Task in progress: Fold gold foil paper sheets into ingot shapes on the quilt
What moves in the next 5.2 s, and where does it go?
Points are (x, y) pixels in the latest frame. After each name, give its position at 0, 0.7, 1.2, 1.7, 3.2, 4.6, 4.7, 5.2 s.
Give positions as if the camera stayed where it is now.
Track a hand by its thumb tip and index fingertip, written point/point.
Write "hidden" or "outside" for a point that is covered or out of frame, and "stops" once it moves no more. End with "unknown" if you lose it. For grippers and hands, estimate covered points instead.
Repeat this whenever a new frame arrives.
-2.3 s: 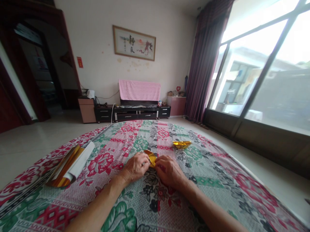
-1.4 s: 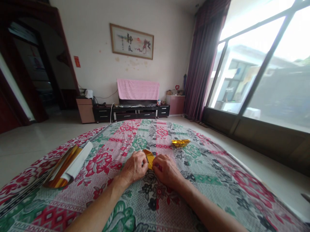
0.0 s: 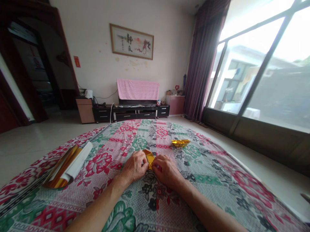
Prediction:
right hand: (155, 166)/(153, 168) (155, 166)/(152, 169) (154, 168)/(151, 170) (156, 170)/(148, 170) (159, 171)/(152, 172) (159, 174)/(150, 174) stops

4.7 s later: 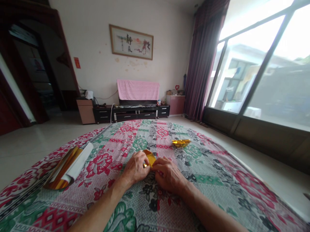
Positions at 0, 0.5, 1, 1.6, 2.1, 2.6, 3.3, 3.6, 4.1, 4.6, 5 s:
left hand: (147, 165)/(148, 165) (143, 164)/(147, 165) (139, 164)/(145, 165) (146, 165)/(146, 163) (130, 156)/(137, 153) (136, 161)/(144, 161) (135, 163)/(146, 158) (137, 160)/(145, 158) (143, 156)/(146, 156) (143, 153)/(146, 151) (143, 152)/(145, 149)
right hand: (159, 174)/(151, 175) (159, 174)/(151, 173) (159, 174)/(150, 174) (159, 174)/(151, 173) (159, 174)/(152, 173) (157, 173)/(154, 172) (155, 167)/(155, 171) (159, 163)/(157, 166) (162, 157)/(160, 162) (160, 154)/(159, 158) (160, 153)/(158, 156)

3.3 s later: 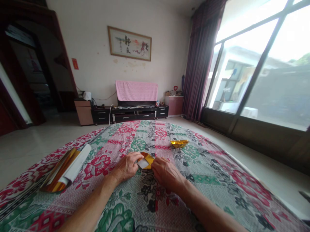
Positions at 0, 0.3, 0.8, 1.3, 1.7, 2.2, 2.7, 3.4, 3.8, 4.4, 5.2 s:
left hand: (134, 164)/(144, 159) (136, 160)/(144, 159) (141, 157)/(144, 156) (142, 153)/(145, 152) (141, 152)/(143, 150) (143, 156)/(145, 152) (143, 158)/(144, 153) (143, 159)/(147, 158) (143, 160)/(146, 161) (142, 163)/(146, 161) (141, 166)/(149, 166)
right hand: (154, 167)/(154, 172) (157, 163)/(155, 166) (160, 158)/(158, 162) (158, 154)/(157, 158) (158, 153)/(156, 156) (159, 157)/(157, 159) (160, 158)/(157, 160) (161, 157)/(158, 160) (162, 163)/(157, 161) (159, 162)/(155, 163) (159, 166)/(151, 163)

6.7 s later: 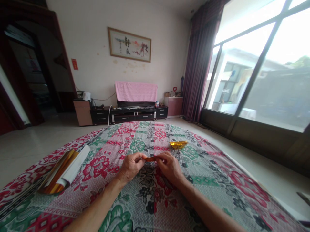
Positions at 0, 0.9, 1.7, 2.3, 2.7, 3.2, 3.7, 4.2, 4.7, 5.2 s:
right hand: (159, 159)/(155, 158) (158, 161)/(153, 159) (158, 160)/(153, 162) (158, 158)/(155, 164) (156, 160)/(155, 165) (156, 162)/(153, 158) stops

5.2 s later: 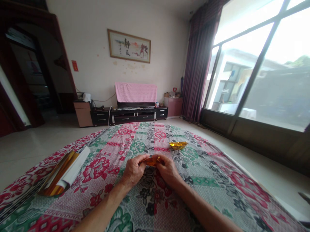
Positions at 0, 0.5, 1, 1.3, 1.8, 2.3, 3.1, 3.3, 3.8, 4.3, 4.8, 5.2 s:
gold foil paper sheet: (153, 161) (153, 163) (153, 168) (153, 168) (152, 169) (152, 169) (152, 170) (151, 170) (152, 170) (152, 167) stops
left hand: (145, 161)/(150, 156) (143, 163)/(151, 160) (144, 170)/(154, 170) (143, 170)/(153, 171) (142, 175)/(152, 166) (142, 175)/(144, 169) (142, 170)/(145, 169) (143, 172)/(145, 173) (146, 175)/(147, 181) (143, 169)/(147, 174) (144, 173)/(148, 173) (143, 166)/(148, 158)
right hand: (158, 165)/(152, 158) (160, 165)/(154, 156) (164, 168)/(159, 158) (164, 169)/(163, 168) (166, 172)/(161, 169) (164, 169)/(161, 166) (164, 172)/(159, 173) (164, 176)/(159, 174) (163, 175)/(157, 174) (162, 177)/(157, 174) (163, 169)/(157, 173) (161, 165)/(157, 168)

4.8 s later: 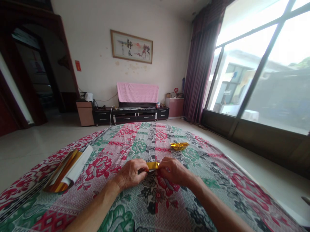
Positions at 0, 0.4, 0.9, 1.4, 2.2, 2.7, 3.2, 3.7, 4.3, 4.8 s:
left hand: (145, 173)/(149, 173) (144, 166)/(150, 158) (146, 164)/(151, 159) (146, 164)/(149, 165) (146, 163)/(149, 165) (145, 163)/(149, 165) (147, 164)/(149, 167) (146, 164)/(150, 168) stops
right hand: (164, 169)/(158, 173) (162, 165)/(158, 168) (160, 163)/(157, 160) (160, 163)/(157, 162) (161, 163)/(157, 161) (160, 163)/(157, 161) (161, 163)/(159, 166) (164, 163)/(158, 166) (163, 163)/(160, 167) (159, 164)/(159, 165)

